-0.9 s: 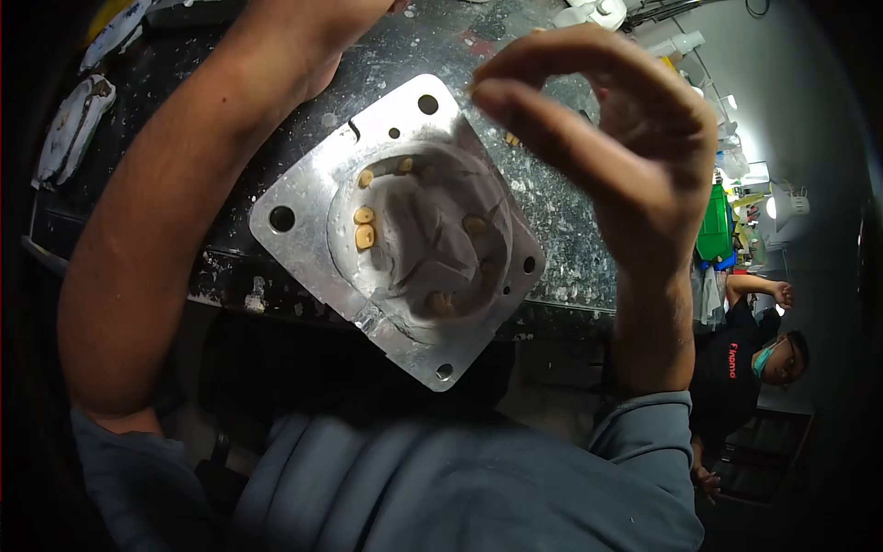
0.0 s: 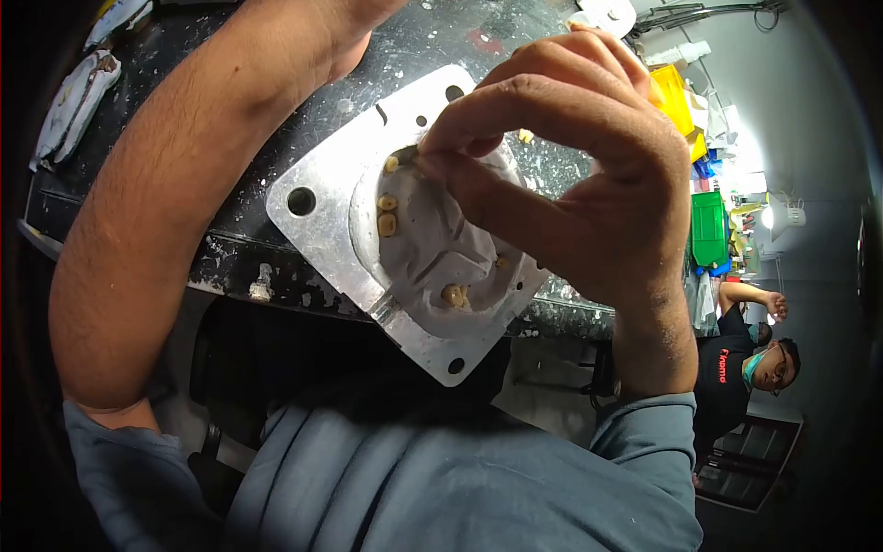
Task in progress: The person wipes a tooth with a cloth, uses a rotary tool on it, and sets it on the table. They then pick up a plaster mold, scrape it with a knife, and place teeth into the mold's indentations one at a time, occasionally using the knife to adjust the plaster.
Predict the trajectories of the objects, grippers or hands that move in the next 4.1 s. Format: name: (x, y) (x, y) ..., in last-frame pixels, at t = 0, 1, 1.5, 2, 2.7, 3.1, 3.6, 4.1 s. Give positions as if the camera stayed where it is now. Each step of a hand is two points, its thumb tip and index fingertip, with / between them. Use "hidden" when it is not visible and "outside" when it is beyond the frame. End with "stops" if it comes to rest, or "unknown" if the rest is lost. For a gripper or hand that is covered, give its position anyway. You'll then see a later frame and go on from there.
metal flask with plaster mold: (411, 228) (411, 228) (411, 225) (426, 230) (438, 231) (426, 233) (425, 234) hidden
dark-handled plaster knife: hidden (623, 177) (699, 235) (557, 322) (511, 350) (526, 346) (525, 345) (554, 317)
small yellowish artificial tooth: (418, 153) (414, 161) (398, 168) (408, 222) (450, 218) (425, 222) (423, 222) hidden
right hand: (443, 161)/(445, 142) (656, 142)/(656, 150) (721, 229)/(706, 198) (498, 358)/(567, 287) (468, 337)/(510, 317) (463, 375)/(547, 307) (473, 383)/(541, 295) (503, 362)/(585, 288)

